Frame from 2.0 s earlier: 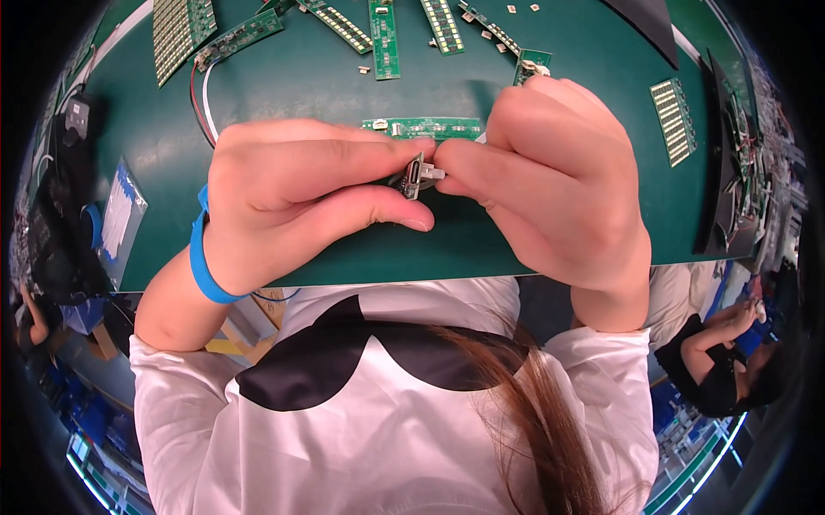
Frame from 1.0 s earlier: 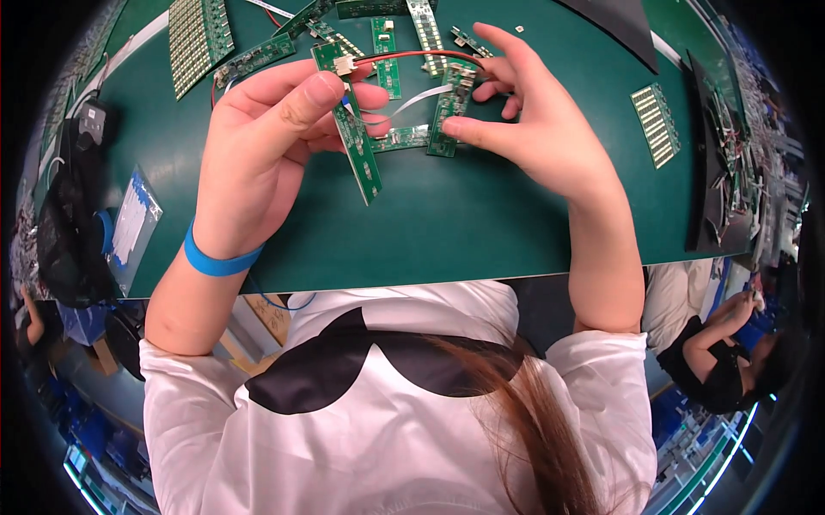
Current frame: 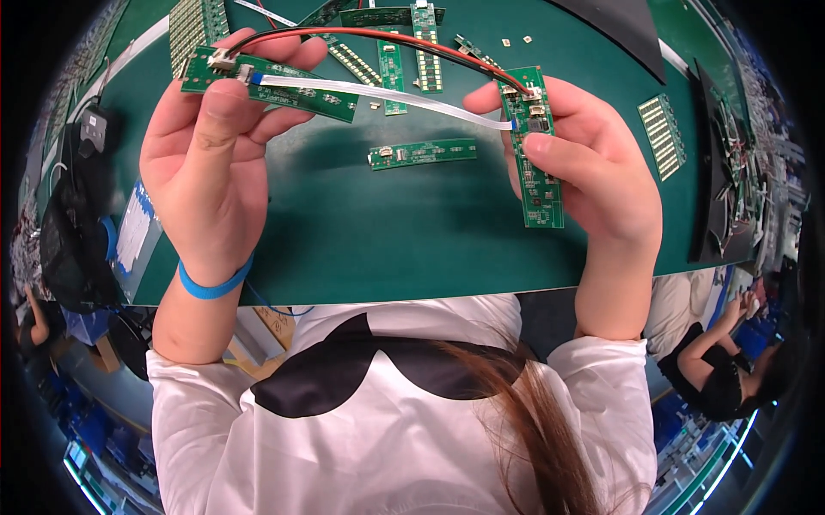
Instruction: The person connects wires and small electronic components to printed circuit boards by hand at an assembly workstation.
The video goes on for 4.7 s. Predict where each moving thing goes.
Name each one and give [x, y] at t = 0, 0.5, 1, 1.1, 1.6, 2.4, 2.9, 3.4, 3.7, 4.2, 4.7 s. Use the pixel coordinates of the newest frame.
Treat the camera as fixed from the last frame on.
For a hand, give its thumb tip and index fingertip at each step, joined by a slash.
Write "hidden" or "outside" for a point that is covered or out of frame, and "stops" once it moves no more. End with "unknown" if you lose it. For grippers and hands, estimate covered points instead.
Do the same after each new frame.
narrow green circuit board with white socket: [273, 86] [335, 96] [747, 227] [761, 248] hidden hidden hidden hidden hidden hidden hidden
green controller board with red-black wire and ribbon cable: [535, 148] [568, 116] [758, 290] [765, 289] [738, 225] hidden hidden hidden hidden hidden hidden
green LED strip circuit board: [476, 53] [476, 53] [476, 53] [476, 53] [476, 53] [476, 53] [481, 48] [380, 131] [411, 173] [415, 127] [410, 179]
left hand: [200, 93]/[254, 36] [278, 81]/[303, 46] [300, 85]/[322, 78] [308, 84]/[326, 77] [324, 76]/[338, 69] [352, 71]/[343, 61] [319, 80]/[315, 48] [373, 174]/[351, 131] [372, 176]/[386, 136] [329, 121]/[333, 93] [376, 216]/[401, 178]
right hand: [523, 145]/[475, 98] [538, 114]/[536, 78] [771, 288]/[773, 281] [776, 291]/[777, 288] [738, 240]/[736, 237] [754, 181]/[754, 181] [479, 57]/[490, 51] [407, 158]/[371, 113] [409, 181]/[380, 169] [442, 131]/[418, 146] [446, 167]/[409, 128]

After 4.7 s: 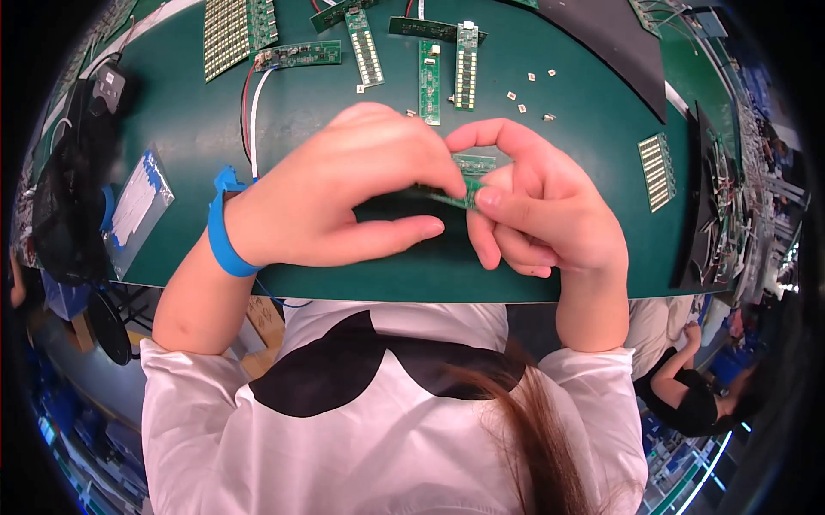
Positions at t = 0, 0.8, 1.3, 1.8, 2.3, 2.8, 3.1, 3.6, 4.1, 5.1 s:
green LED strip circuit board: [458, 193] [419, 252] [420, 347] [263, 334] [324, 216] [491, 99] [473, 119] [492, 139] [500, 153] [488, 166]
green controller board with red-black wire and ribbon cable: [299, 54] [299, 54] [299, 54] [279, 66] [500, 156] [569, 116] [531, 152] [534, 148] [535, 186] hidden
left hand: [416, 222]/[448, 191] [416, 272]/[440, 250] [391, 349]/[398, 330] [242, 366]/[230, 355] [275, 263]/[263, 223] [446, 114]/[442, 89] [439, 147]/[445, 122] [452, 164]/[476, 126] [460, 190]/[476, 150] [461, 190]/[481, 157]
right hand: [490, 188]/[456, 147] [478, 239]/[435, 208] [444, 112]/[435, 82] [290, 82]/[258, 79] [555, 105]/[540, 75] [590, 103]/[580, 80] [566, 120]/[552, 100] [530, 175]/[530, 146] [512, 174]/[514, 166] [506, 180]/[506, 175]

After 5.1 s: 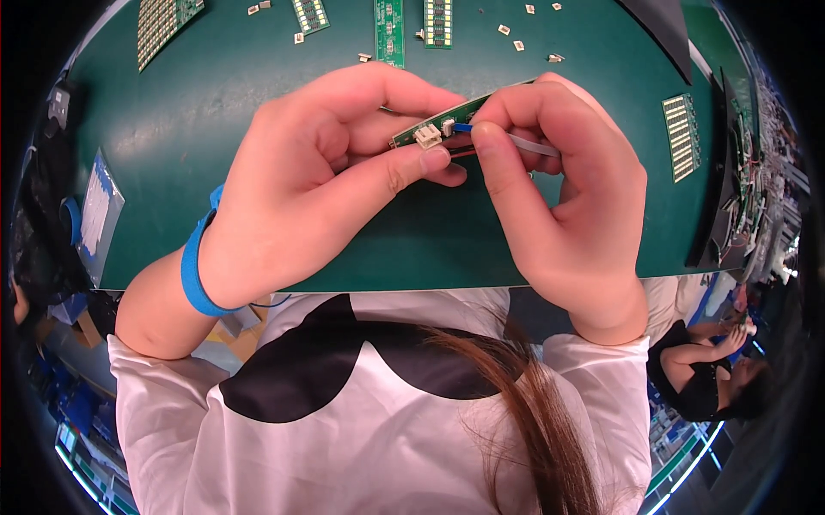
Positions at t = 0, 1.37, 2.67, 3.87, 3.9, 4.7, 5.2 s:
green LED strip circuit board: [462, 116] [431, 119] [462, 83] [455, 92] [454, 94] outside [439, 73]
green controller board with red-black wire and ribbon cable: hidden [516, 175] [495, 201] [383, 217] [382, 218] [442, 193] [518, 175]
left hand: [423, 153]/[454, 104] [419, 145]/[439, 103] [403, 122]/[443, 76] [362, 236]/[427, 152] [359, 237]/[425, 153] [292, 41]/outside [398, 103]/[419, 35]
right hand: [491, 135]/[490, 128] [468, 120]/[473, 121] [581, 112]/[483, 67] [523, 240]/[428, 229] [523, 238]/[429, 231] [540, 93]/[438, 32] [551, 111]/[544, 30]

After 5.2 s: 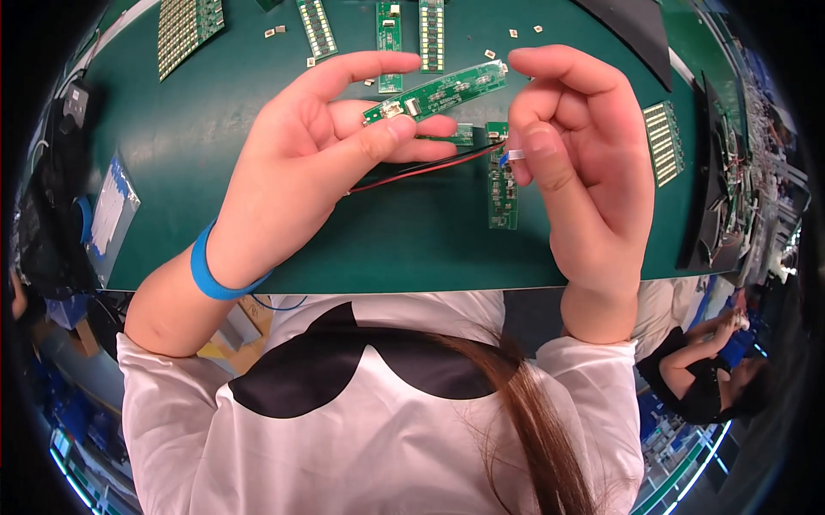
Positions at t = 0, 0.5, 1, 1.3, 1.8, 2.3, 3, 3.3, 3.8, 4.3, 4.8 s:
green LED strip circuit board: [436, 95] [459, 126] [456, 124] [443, 127] [429, 99] [442, 122] [438, 131] [434, 132] [427, 137] [447, 122] [436, 132]
green controller board with red-black wire and ribbon cable: [501, 178] [484, 168] [475, 168] [479, 178] [485, 193] hidden hidden hidden [493, 180] [495, 184] [497, 188]
left hand: [402, 120]/[418, 62] [421, 166]/[445, 104] [423, 160]/[443, 100] [420, 161]/[439, 104] [406, 132]/[428, 85] [413, 153]/[435, 100] [423, 160]/[449, 103] [422, 157]/[447, 106] [420, 158]/[445, 109] [434, 153]/[448, 93] [425, 160]/[447, 106]
right hand: [525, 122]/[519, 56] [487, 134]/[548, 67] [476, 138]/[535, 67] [467, 144]/[516, 64] [442, 153]/[489, 66] [466, 150]/[539, 51] unknown

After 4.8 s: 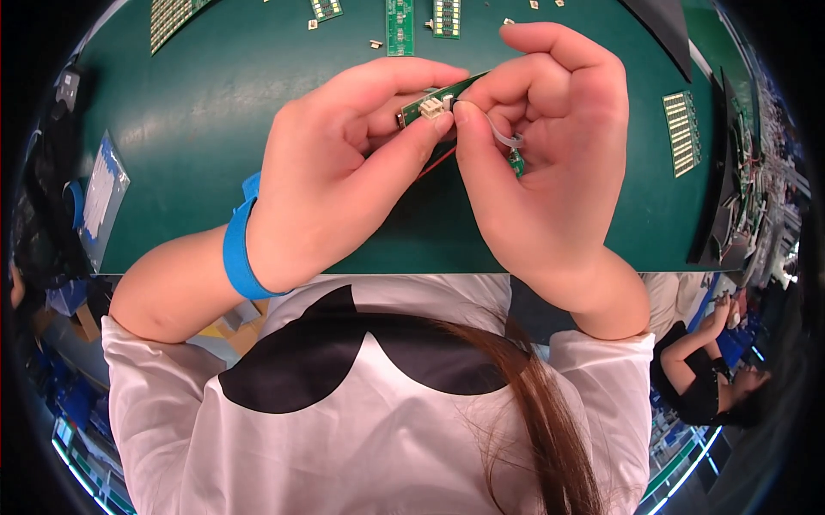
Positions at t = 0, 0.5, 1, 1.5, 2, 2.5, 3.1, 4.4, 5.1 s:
green LED strip circuit board: [447, 97] [433, 85] [433, 82] [446, 91] [454, 103] [469, 104] [488, 132] [476, 127] [446, 41]
green controller board with red-black wire and ribbon cable: [517, 161] [514, 160] [512, 158] [503, 197] [559, 159] [577, 166] [587, 242] [575, 230] [563, 191]
left hand: [435, 128]/[460, 70] [434, 101]/[450, 60] [417, 98]/[430, 69] [424, 112]/[443, 71] [429, 125]/[462, 50] [414, 116]/[436, 45] [429, 167]/[462, 59] [417, 156]/[445, 96] [394, 90]/[422, 50]
right hand: [472, 118]/[517, 30] [465, 103]/[491, 27] [467, 106]/[501, 24] [479, 103]/[499, 48] [503, 125]/[499, 85] [508, 122]/[519, 84] [513, 127]/[505, 147] [496, 126]/[487, 105] [558, 86]/[553, 80]

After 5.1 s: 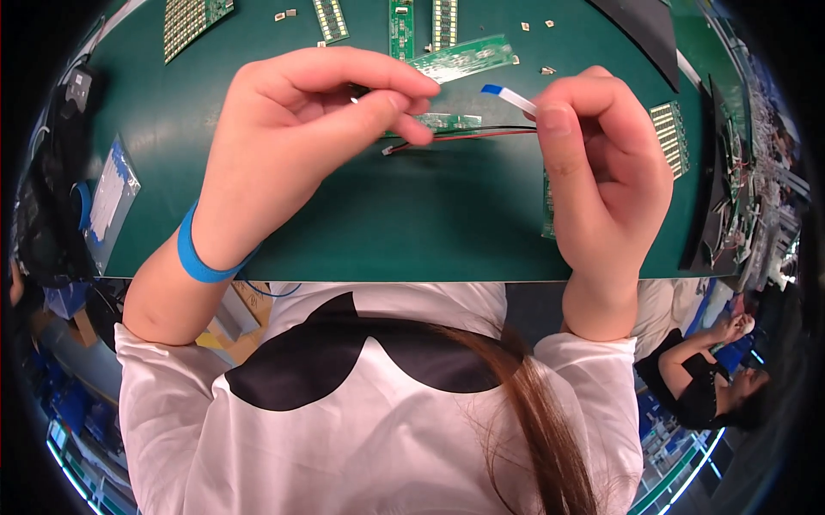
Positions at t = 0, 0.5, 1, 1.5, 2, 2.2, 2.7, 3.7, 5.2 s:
green LED strip circuit board: [445, 67] [469, 80] [482, 92] [476, 105] [470, 97] [484, 88] [492, 88] [485, 99] [460, 93]
left hand: [399, 110]/[424, 75] [405, 157]/[427, 126] [405, 145]/[427, 156] [403, 127]/[432, 142] [416, 140]/[447, 53] [419, 148]/[450, 60] [421, 140]/[442, 87] [419, 145]/[449, 97] [423, 136]/[435, 91]
right hand: [544, 106]/[539, 100] [495, 143]/[513, 148] [477, 156]/[492, 117] [470, 148]/[476, 123] [493, 131]/[490, 112] [510, 127]/[517, 105] [497, 132]/[511, 113] [481, 128]/[489, 125] [460, 121]/[465, 116]

